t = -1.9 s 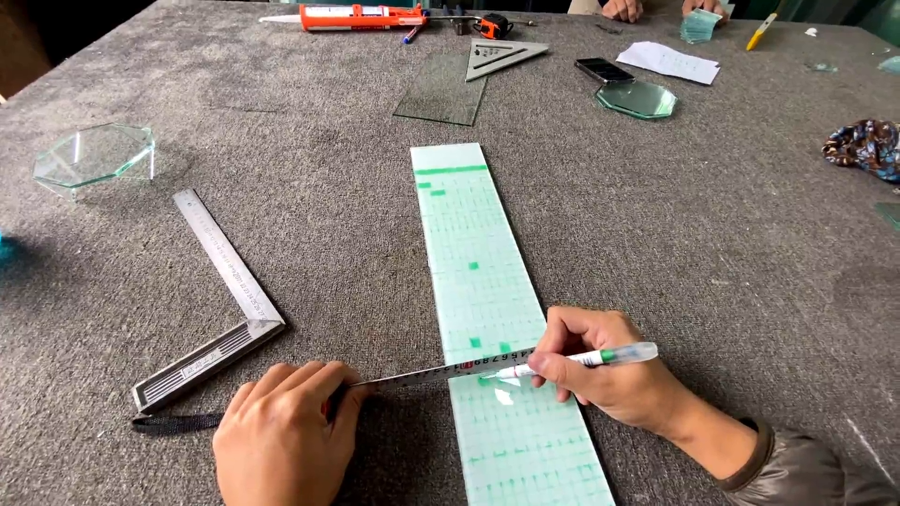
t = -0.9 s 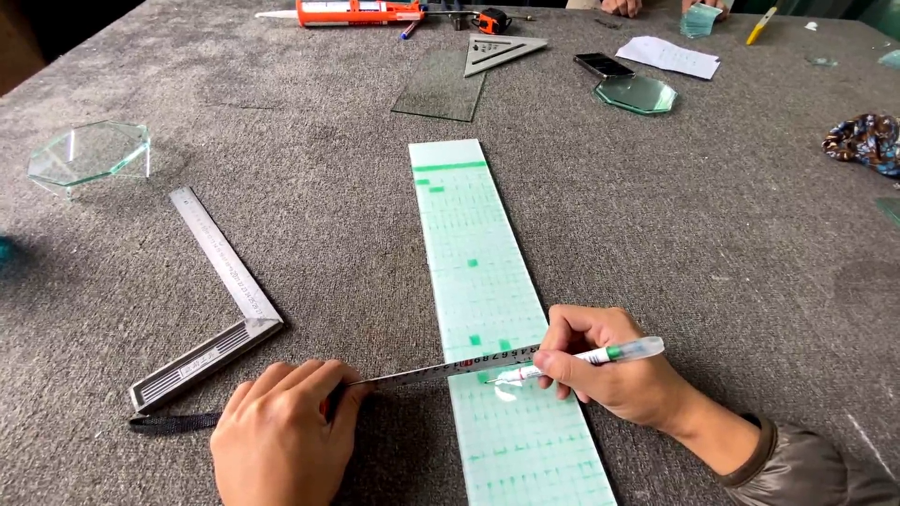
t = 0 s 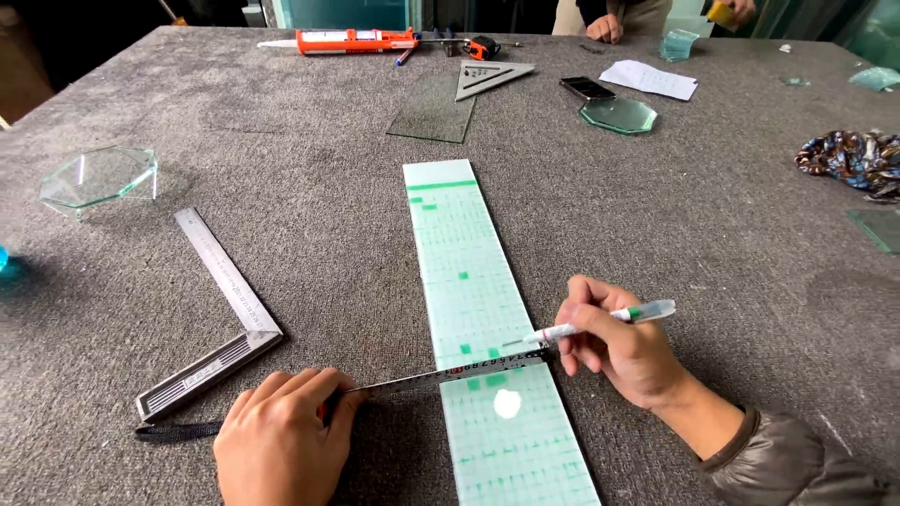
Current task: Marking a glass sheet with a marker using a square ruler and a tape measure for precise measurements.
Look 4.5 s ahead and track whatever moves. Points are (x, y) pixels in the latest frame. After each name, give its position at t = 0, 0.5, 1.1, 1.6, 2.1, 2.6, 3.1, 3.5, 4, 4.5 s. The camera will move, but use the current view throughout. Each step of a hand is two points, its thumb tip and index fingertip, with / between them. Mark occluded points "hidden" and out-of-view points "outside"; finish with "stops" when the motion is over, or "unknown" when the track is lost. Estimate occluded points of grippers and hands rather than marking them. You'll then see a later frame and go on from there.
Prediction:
white and green marker pen: (600, 322) (645, 273) (656, 270) (667, 265) (662, 266) (662, 269) (661, 267) (656, 267) stops
orange and black tape measure with strap: (329, 406) (293, 408) (289, 404) (298, 396) (302, 392) stops
left hand: (358, 388)/(342, 402) (327, 374)/(327, 392) (321, 377)/(317, 380) (334, 370)/(325, 376) (330, 378)/(324, 381) (332, 379)/(327, 383) (332, 379)/(329, 382) (332, 379)/(330, 383) (330, 368)/(326, 387) (331, 370)/(325, 381)
right hand: (562, 312)/(578, 332) (624, 254)/(639, 265) (636, 252)/(648, 264) (653, 244)/(659, 259) (650, 239)/(646, 257) (648, 240)/(645, 258) (646, 242)/(643, 260) (643, 242)/(640, 260) (637, 247)/(642, 261) (637, 248)/(641, 260)

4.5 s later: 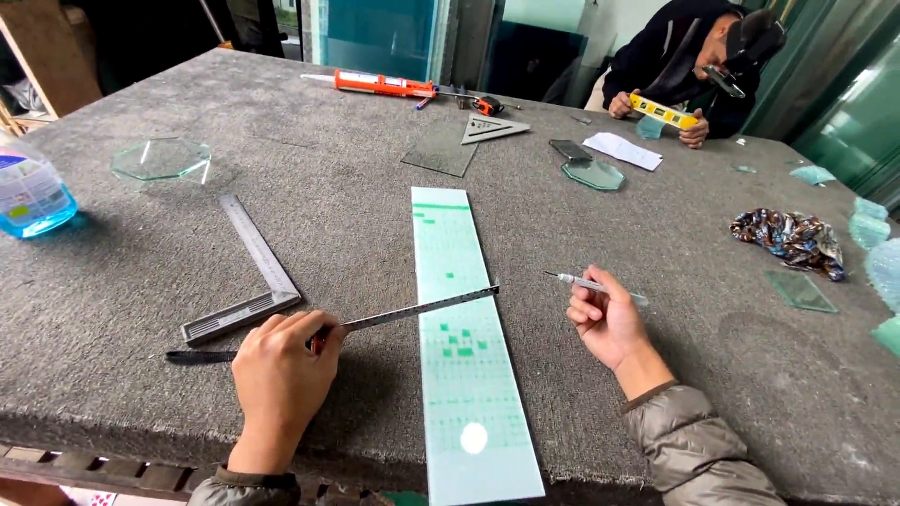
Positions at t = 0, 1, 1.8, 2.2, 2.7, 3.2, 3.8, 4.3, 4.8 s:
white and green marker pen: (599, 288) (599, 288) (598, 286) (590, 292) (591, 290) (584, 295) (569, 301) (582, 302) (595, 304)
orange and black tape measure with strap: (318, 339) (318, 341) (322, 338) (325, 341) (352, 368) (360, 383) hidden hidden (453, 395)
left hand: (340, 327)/(334, 334) (340, 326)/(333, 338) (340, 330)/(337, 335) (344, 331)/(342, 334) (378, 352)/(366, 365) (383, 365)/(368, 377) unknown
right hand: (588, 269)/(590, 279) (587, 269)/(590, 281) (589, 266)/(586, 280) (579, 269)/(579, 286) (575, 273)/(583, 290) (569, 277)/(575, 298) (550, 287)/(560, 300) unknown

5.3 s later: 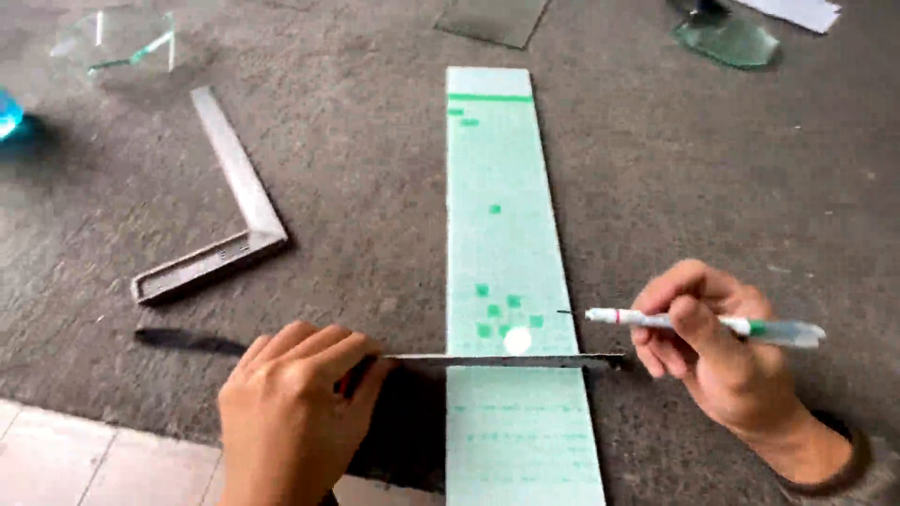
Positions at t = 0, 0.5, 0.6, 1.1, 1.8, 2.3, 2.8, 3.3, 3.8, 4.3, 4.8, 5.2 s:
white and green marker pen: (696, 325) (613, 389) (609, 389) (595, 383) (587, 379) (585, 381) (587, 383) (588, 377) stops
orange and black tape measure with strap: (354, 377) (317, 363) (316, 367) (314, 374) stops
left hand: (389, 352)/(373, 372) (362, 334)/(348, 353) (360, 335)/(347, 352) (357, 336)/(343, 355) (357, 330)/(337, 359) (356, 328)/(338, 360) (357, 330)/(341, 355) stops
right hand: (677, 307)/(650, 317) (572, 388)/(571, 383) (567, 387)/(565, 385) (557, 389)/(554, 384) (547, 385)/(547, 380) (548, 387)/(549, 381) (547, 387)/(551, 387) (549, 381)/(552, 381) (551, 380)/(554, 384) (551, 378)/(557, 387) (554, 374)/(559, 385) (555, 372)/(557, 385)

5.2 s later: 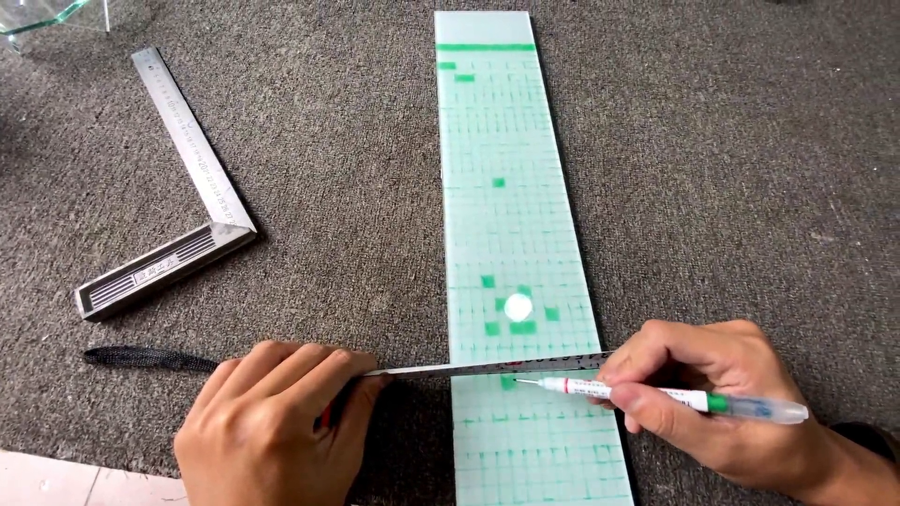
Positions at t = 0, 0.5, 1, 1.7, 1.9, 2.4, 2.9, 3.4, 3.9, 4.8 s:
white and green marker pen: (667, 398) (656, 394) (657, 395) (659, 403) (661, 400) (710, 362) (700, 396) (677, 388) stops
right hand: (616, 393)/(617, 407) (606, 397)/(608, 397) (604, 399)/(608, 398) (607, 402)/(615, 406) (609, 396)/(619, 407) (663, 352)/(665, 375) (650, 397)/(664, 408) (626, 393)/(636, 399) (625, 393)/(641, 405) (631, 388)/(643, 403)

